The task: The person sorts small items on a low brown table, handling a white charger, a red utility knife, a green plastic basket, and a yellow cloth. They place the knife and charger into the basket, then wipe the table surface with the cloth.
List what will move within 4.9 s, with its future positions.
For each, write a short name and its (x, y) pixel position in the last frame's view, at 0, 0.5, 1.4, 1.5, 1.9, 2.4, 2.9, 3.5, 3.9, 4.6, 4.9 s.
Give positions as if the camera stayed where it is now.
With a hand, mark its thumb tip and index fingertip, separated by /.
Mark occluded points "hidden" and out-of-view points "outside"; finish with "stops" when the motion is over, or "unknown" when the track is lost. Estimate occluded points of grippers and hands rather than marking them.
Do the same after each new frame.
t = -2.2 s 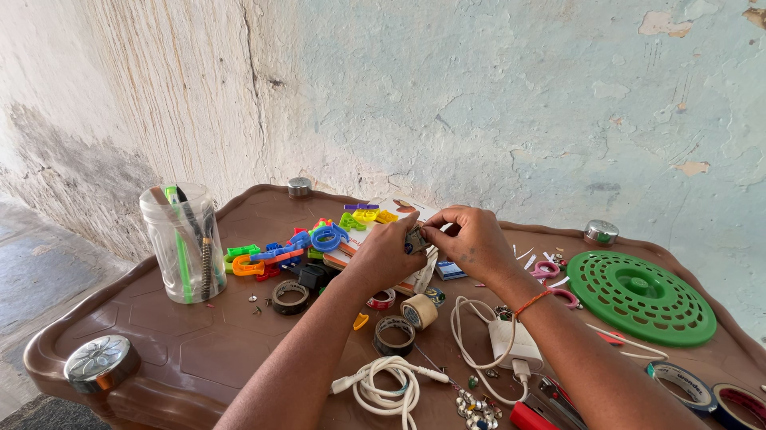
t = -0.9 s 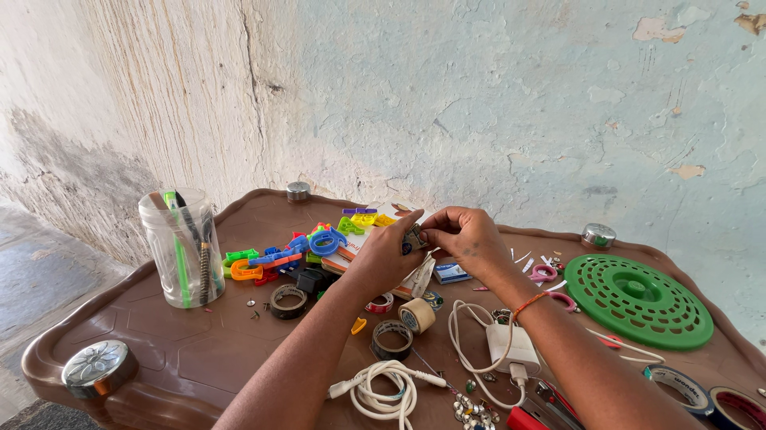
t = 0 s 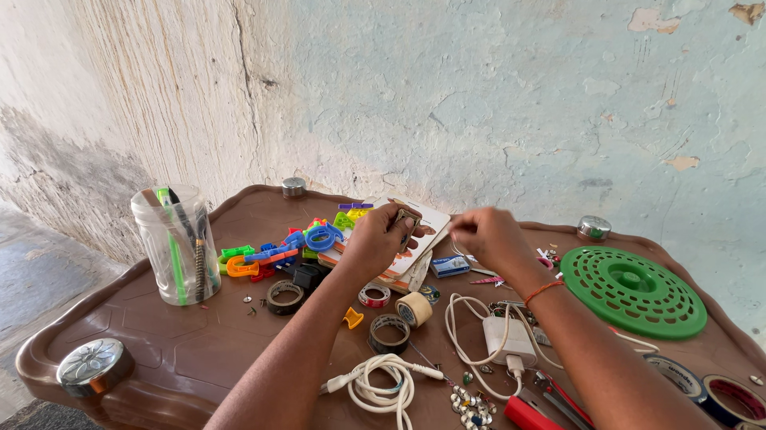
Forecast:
blue and white staple box: (450, 266) (450, 266) (443, 258) (443, 255) (431, 242) (432, 231) (431, 219) (423, 220) (426, 219) (420, 216) (421, 212)
left hand: (409, 220)/(415, 223) (418, 225)/(425, 222) (418, 217)/(412, 243) (412, 213)/(408, 245) (412, 214)/(406, 230) (434, 249)/(424, 225) (435, 239)/(409, 211) (414, 229)/(405, 232) (413, 218)/(402, 230) stops
right hand: (451, 234)/(452, 230) (455, 277)/(454, 252) (454, 272)/(440, 249) (454, 269)/(441, 244) (443, 253)/(433, 230) (441, 242)/(435, 216) (455, 213)/(449, 202) (449, 213)/(437, 209) (447, 213)/(438, 209) (450, 211)/(452, 194) (445, 205)/(436, 193)

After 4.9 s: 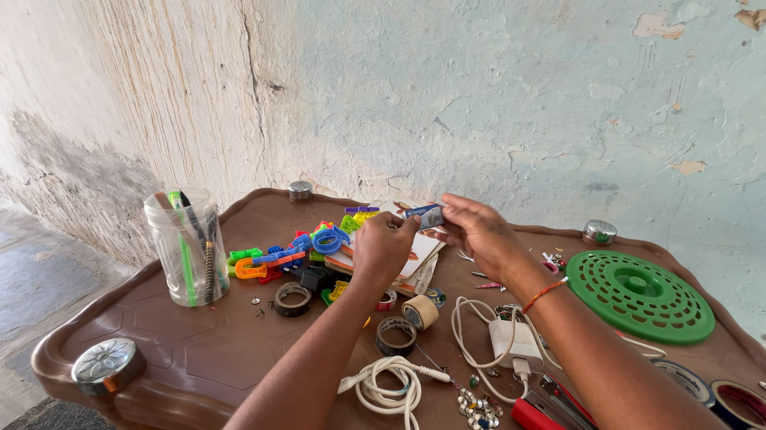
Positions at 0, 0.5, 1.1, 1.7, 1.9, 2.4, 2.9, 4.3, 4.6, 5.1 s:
small dark metal piece: hidden (384, 246) (390, 241) (403, 246) (406, 246) hidden hidden hidden hidden hidden
blue and white staple box: (425, 216) (431, 215) (429, 222) (417, 240) (419, 241) (414, 229) (419, 232) (444, 251) (471, 273) outside
red stapler: (542, 412) (542, 412) (542, 412) (542, 412) (542, 412) (542, 412) (542, 412) outside outside outside
left hand: (417, 219)/(403, 234) (373, 187)/(418, 223) (381, 216)/(414, 219) (410, 216)/(427, 218) (406, 209)/(425, 219) (411, 206)/(421, 211) (418, 213)/(418, 203) (455, 248)/(436, 210) (479, 276)/(462, 238) outside
right hand: (448, 209)/(439, 197) (452, 205)/(442, 189) (444, 213)/(433, 199) (427, 230)/(423, 216) (428, 226)/(423, 212) (419, 235)/(422, 229) (424, 222)/(431, 223) outside/(575, 401) outside/(588, 390) outside

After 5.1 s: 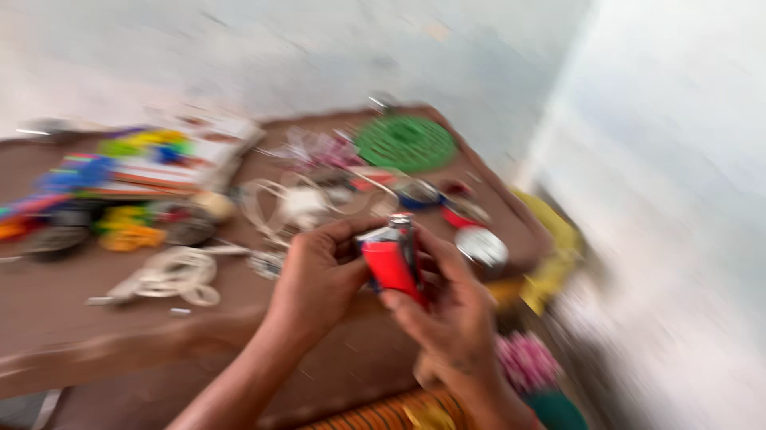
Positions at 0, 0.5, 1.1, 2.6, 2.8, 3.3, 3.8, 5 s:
blue and white staple box: (375, 251) (467, 336) (528, 420) outside outside outside outside outside
red stapler: (390, 262) (579, 397) outside (531, 404) (536, 396) (539, 409) outside outside
left hand: (386, 250)/(391, 224) (527, 356)/(525, 336) outside/(603, 426) outside outside outside (495, 428)/(501, 424) outside
right hand: (391, 298)/(412, 228) (562, 394)/(563, 351) outside outside/(536, 404) outside/(549, 402) outside/(543, 398) outside outside

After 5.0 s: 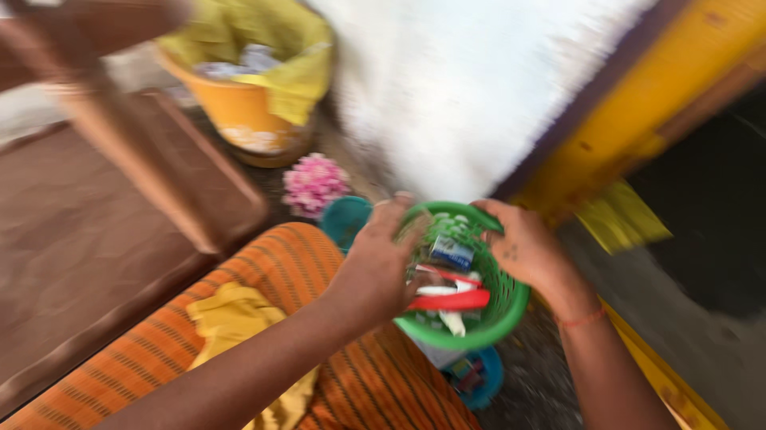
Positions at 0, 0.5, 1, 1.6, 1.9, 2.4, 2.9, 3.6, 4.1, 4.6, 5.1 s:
green plastic basket: (456, 275) (498, 275) (494, 288) hidden hidden hidden hidden hidden hidden hidden hidden
yellow cloth: (245, 340) (245, 340) (245, 340) (245, 340) (245, 340) (245, 340) (245, 340) (245, 340) (245, 340) (72, 239) outside
left hand: (436, 271)/(425, 219) (474, 298)/(469, 303) (468, 315)/(461, 317) (329, 277)/(343, 271) outside outside outside outside outside outside outside
right hand: (485, 232)/(475, 206) (533, 269)/(533, 254) (529, 285)/(529, 266) (388, 233)/(387, 227) (66, 68)/(75, 54) outside outside outside outside (101, 214)/(84, 206) outside

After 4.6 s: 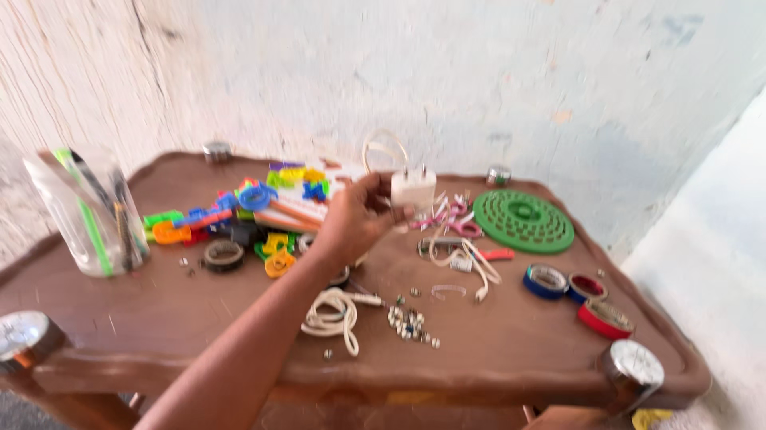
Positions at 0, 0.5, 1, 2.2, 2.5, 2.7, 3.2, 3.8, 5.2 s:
white charger with cable: (413, 192) (485, 211) (487, 237) (391, 246) stops
yellow cloth: (495, 421) (491, 304) (482, 320) hidden hidden hidden hidden hidden hidden
white paper scraps: (445, 204) (445, 204) (445, 204) (445, 204) (445, 204) (445, 204) (411, 212) (410, 170) (393, 184)
left hand: (409, 212)/(399, 182) (478, 233)/(478, 206) (490, 251)/(490, 237) (401, 232)/(400, 227) (397, 231)/(391, 226) (394, 231)/(391, 232) (395, 231)/(392, 231) (416, 201)/(414, 163) (381, 198)/(384, 203)
right hand: outside/(533, 426) (554, 209)/(551, 183) (519, 209)/(498, 203) (459, 211)/(442, 209) (467, 230)/(458, 231) (443, 203)/(452, 204) (409, 219)/(409, 213) (414, 180)/(411, 176) (417, 203)/(422, 202)

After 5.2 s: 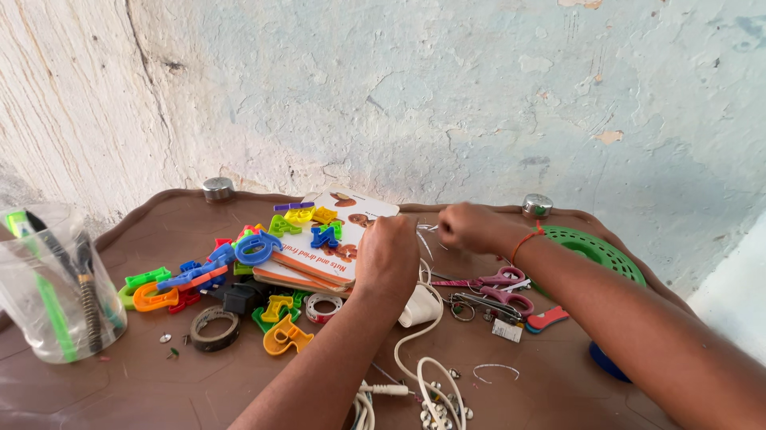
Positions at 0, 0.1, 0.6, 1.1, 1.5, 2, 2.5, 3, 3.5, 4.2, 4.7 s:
white paper scraps: (426, 233) (427, 231) (425, 237) (455, 229) (537, 230) outside hidden hidden hidden hidden hidden
left hand: (404, 237)/(408, 243) (403, 242)/(408, 246) (406, 243)/(410, 247) (458, 233)/(472, 225) (541, 207)/(547, 215) outside/(764, 323) (702, 321)/(695, 314) (730, 343)/(720, 331) (505, 271)/(511, 244) (441, 275)/(446, 259) (444, 288)/(441, 274)
right hand: (444, 236)/(450, 234) (447, 222)/(452, 221) (439, 232)/(444, 230) (471, 219)/(467, 231) (568, 239)/(549, 246) outside outside/(755, 396) outside/(755, 398) (623, 282)/(612, 272) (478, 257)/(483, 253) (489, 258)/(489, 252)

